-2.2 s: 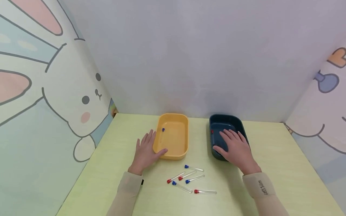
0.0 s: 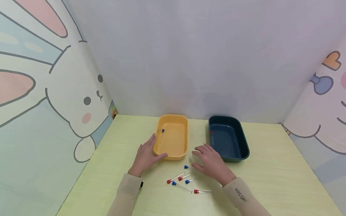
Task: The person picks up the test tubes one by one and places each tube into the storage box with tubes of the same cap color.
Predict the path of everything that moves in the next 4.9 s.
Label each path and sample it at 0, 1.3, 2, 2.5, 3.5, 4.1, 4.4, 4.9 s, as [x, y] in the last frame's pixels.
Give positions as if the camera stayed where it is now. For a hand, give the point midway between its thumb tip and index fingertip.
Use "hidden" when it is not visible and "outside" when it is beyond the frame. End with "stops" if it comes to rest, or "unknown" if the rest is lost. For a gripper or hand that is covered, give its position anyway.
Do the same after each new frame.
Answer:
clear test tube with blue cap: [191, 168] [192, 167] [193, 164] [191, 156] [178, 134] [173, 130] [172, 130] [167, 131]
right hand: [192, 161] [189, 170] [190, 167] [188, 159] [173, 135] [169, 130] [169, 129] [166, 129]

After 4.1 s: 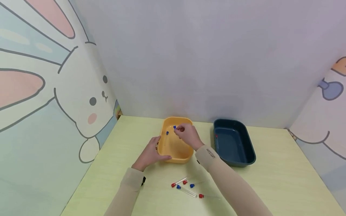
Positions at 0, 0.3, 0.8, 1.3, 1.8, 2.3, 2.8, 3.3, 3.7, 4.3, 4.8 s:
clear test tube with blue cap: [179, 133] [177, 132] [173, 133] [172, 135] [173, 139] [173, 140] [168, 140] stops

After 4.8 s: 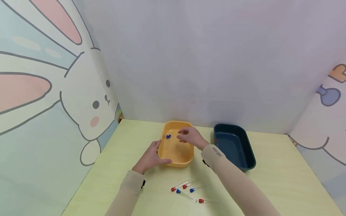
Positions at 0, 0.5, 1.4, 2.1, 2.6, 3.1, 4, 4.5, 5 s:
right hand: [177, 136] [183, 138] [187, 155] [191, 171] [186, 183] [183, 191] [183, 197] [182, 198] [182, 194]

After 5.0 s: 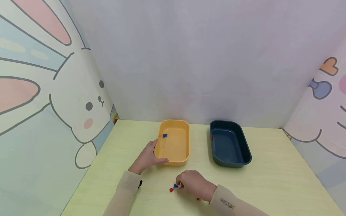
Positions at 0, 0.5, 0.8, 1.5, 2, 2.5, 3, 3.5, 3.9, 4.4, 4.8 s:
clear test tube with blue cap: [183, 190] [184, 184] [185, 179] [185, 168] [183, 160] [183, 151] [181, 143] [179, 138] [175, 135] [172, 134] [170, 135]
right hand: [179, 192] [179, 186] [180, 181] [180, 169] [179, 161] [178, 152] [177, 143] [175, 136] [171, 131] [169, 129] [168, 131]

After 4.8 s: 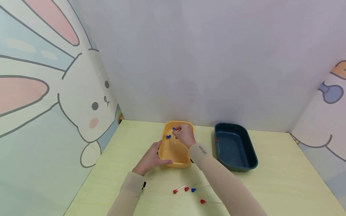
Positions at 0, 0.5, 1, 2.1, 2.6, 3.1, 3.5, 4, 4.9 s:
clear test tube with blue cap: [175, 136] [174, 141] [173, 144] [170, 143] stops
right hand: [173, 133] [172, 137] [171, 140] [174, 139] [173, 139] [173, 136] [180, 134] [187, 135] [192, 156]

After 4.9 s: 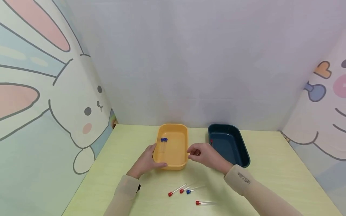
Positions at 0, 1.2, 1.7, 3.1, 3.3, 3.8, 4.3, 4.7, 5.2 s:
clear test tube with blue cap: [196, 189] [196, 189] [196, 189] [196, 182] [197, 180] [196, 171] [194, 164] [192, 159] [187, 153]
right hand: [188, 158] [191, 185] [192, 191] [193, 187] [195, 184] [194, 175] [191, 168] [189, 163] [183, 156]

